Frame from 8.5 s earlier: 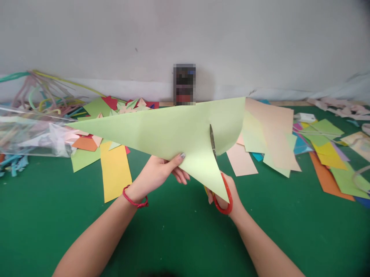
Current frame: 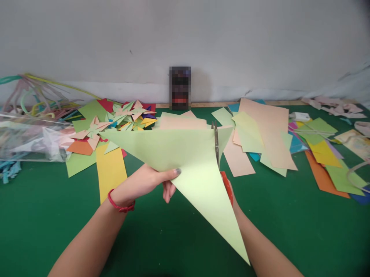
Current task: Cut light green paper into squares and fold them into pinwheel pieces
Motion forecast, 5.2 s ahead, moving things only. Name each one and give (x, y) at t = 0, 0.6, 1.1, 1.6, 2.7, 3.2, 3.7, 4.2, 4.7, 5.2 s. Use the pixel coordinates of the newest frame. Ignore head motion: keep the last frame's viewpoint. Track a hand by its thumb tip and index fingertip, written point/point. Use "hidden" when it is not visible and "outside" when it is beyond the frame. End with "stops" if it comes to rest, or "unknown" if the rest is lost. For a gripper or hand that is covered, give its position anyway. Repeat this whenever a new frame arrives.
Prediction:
light green paper sheet: (188, 164) (190, 167) (190, 166) (188, 166) (188, 165) (189, 160) (190, 158) (199, 165) (201, 166) (203, 166)
left hand: (183, 172)/(170, 197) (184, 174)/(169, 199) (184, 174)/(170, 199) (183, 172)/(169, 199) (182, 172)/(169, 198) (186, 169)/(180, 189) (186, 159)/(182, 185) (195, 176)/(188, 193) (197, 177)/(191, 196) (185, 157)/(181, 167)

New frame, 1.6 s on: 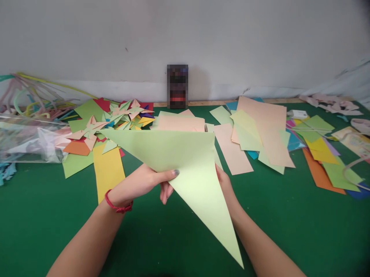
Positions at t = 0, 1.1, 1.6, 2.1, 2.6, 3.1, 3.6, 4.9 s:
light green paper sheet: (186, 165) (186, 164) (187, 159) (188, 157) (197, 164) (199, 165) (201, 165) (201, 167)
left hand: (181, 172)/(167, 199) (180, 171)/(167, 198) (184, 168)/(178, 189) (184, 159)/(180, 184) (193, 175)/(186, 192) (195, 177)/(189, 195) (183, 156)/(179, 166) (183, 164)/(180, 176)

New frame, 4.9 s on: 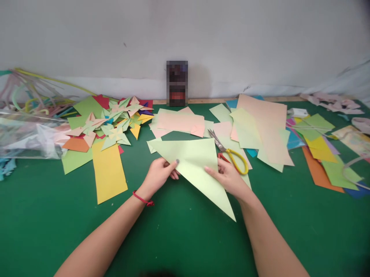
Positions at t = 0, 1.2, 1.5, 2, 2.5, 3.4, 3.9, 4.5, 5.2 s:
light green paper sheet: (199, 164) (192, 174) (196, 173) (189, 163) (190, 164) (190, 170) (189, 171) stops
scissors with red and yellow handles: (228, 153) (228, 153) (228, 153) (228, 153) (228, 153) (228, 153) (228, 153) (228, 154) (233, 147)
left hand: (181, 161)/(178, 173) (189, 186)/(190, 189) (195, 197)/(191, 202) (192, 187)/(190, 191) (189, 185)/(187, 194) (149, 157)/(154, 153) (159, 169)/(162, 161) unknown
right hand: (207, 169)/(204, 163) (205, 165)/(203, 164) (208, 161)/(206, 160) (200, 166)/(197, 162) (199, 168)/(196, 163) (204, 175)/(201, 164) (208, 166)/(205, 162) (215, 166)/(212, 159) (214, 158)/(213, 152)

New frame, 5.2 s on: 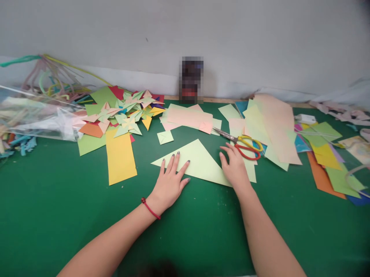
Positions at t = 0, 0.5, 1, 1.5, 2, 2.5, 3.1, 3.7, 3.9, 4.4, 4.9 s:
light green paper sheet: (194, 162) (194, 162) (192, 154) (195, 153) (190, 163) (187, 166) (191, 142) (191, 162) (188, 160) stops
left hand: (187, 178)/(190, 162) (183, 175)/(189, 161) (175, 163)/(175, 143) (156, 162)/(172, 155) (173, 164)/(178, 158) (174, 169)/(176, 165) (158, 149)/(164, 142) (174, 160)/(177, 150) (180, 169)/(183, 154) (178, 166)/(186, 155) (172, 157)/(171, 142)
right hand: (221, 154)/(219, 148) (212, 161)/(212, 153) (217, 159)/(215, 151) (222, 160)/(219, 162) (211, 172)/(207, 175) (207, 182)/(202, 181) (220, 157)/(216, 152) (218, 167)/(204, 166) (211, 173)/(201, 171) (204, 178)/(203, 181) (202, 182)/(201, 185)

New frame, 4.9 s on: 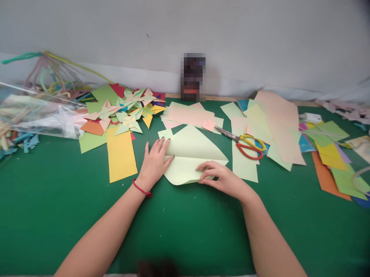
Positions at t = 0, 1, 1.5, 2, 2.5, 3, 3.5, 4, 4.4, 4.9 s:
left hand: (173, 156)/(172, 141) (181, 167)/(188, 156) (179, 166)/(186, 153) (180, 166)/(186, 152) unknown
right hand: (203, 181)/(201, 184) (205, 172)/(205, 175) (204, 167)/(209, 174) (201, 168)/(206, 173) (202, 177)/(206, 179) (203, 184)/(199, 182) (201, 190)/(203, 190) (199, 167)/(204, 173) (199, 163)/(203, 170) (199, 162)/(202, 170)

